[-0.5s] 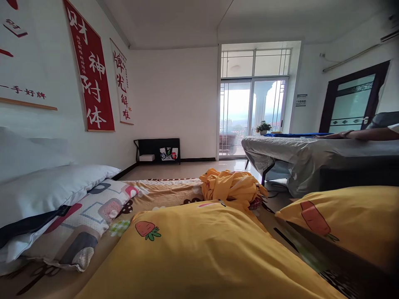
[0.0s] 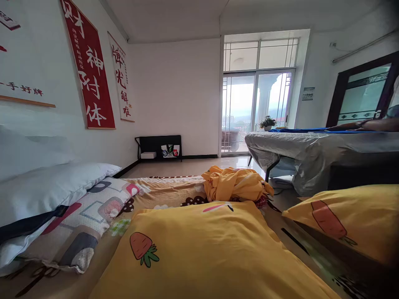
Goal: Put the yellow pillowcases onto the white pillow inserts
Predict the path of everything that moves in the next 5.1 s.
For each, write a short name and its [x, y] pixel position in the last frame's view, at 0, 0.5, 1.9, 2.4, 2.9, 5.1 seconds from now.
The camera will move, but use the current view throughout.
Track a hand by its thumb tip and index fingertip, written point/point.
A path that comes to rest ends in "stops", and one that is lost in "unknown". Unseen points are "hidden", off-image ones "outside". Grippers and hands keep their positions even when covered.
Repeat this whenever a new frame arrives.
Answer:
yellow pillow with carrot print: hidden [205, 264] [214, 257] [213, 254] [213, 254] [198, 252]

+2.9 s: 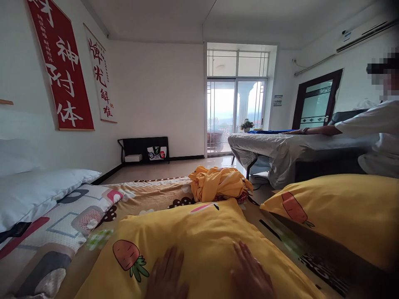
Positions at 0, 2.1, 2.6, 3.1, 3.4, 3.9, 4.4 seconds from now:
yellow pillow with carrot print: [199, 253] [186, 253] [187, 249] [183, 248] [183, 250] [183, 251] [188, 250]
left hand: [178, 275]/[182, 254] [121, 243]/[128, 228] [134, 227]/[131, 226] [128, 229]/[127, 226] stops
right hand: [235, 272]/[232, 247] [137, 242]/[143, 229] [141, 246]/[145, 234] [135, 229]/[137, 221] [146, 230]/[148, 223] [197, 215]/[197, 211] [202, 214]/[201, 210]

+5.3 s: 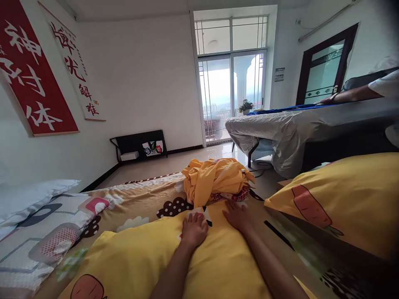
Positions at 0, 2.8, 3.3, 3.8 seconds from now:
yellow pillow with carrot print: [175, 262] hidden hidden [165, 295]

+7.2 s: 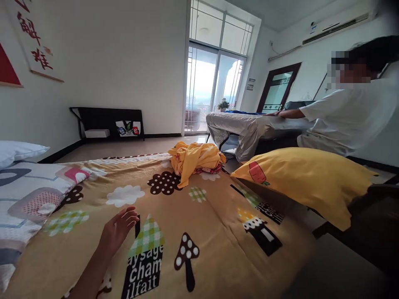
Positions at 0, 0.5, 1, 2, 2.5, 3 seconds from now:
loose yellow pillowcase: [192, 161] [192, 161] hidden hidden [191, 203] [185, 203]
left hand: [126, 212]/[132, 209] [131, 212]/[135, 213] [146, 220]/[147, 226] [142, 218]/[150, 216] unknown

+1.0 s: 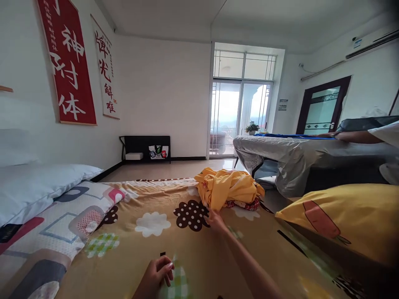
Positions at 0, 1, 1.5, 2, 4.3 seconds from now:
loose yellow pillowcase: hidden hidden [227, 245] [219, 243] [195, 239]
left hand: [174, 262]/[174, 270] [171, 259]/[178, 257] unknown

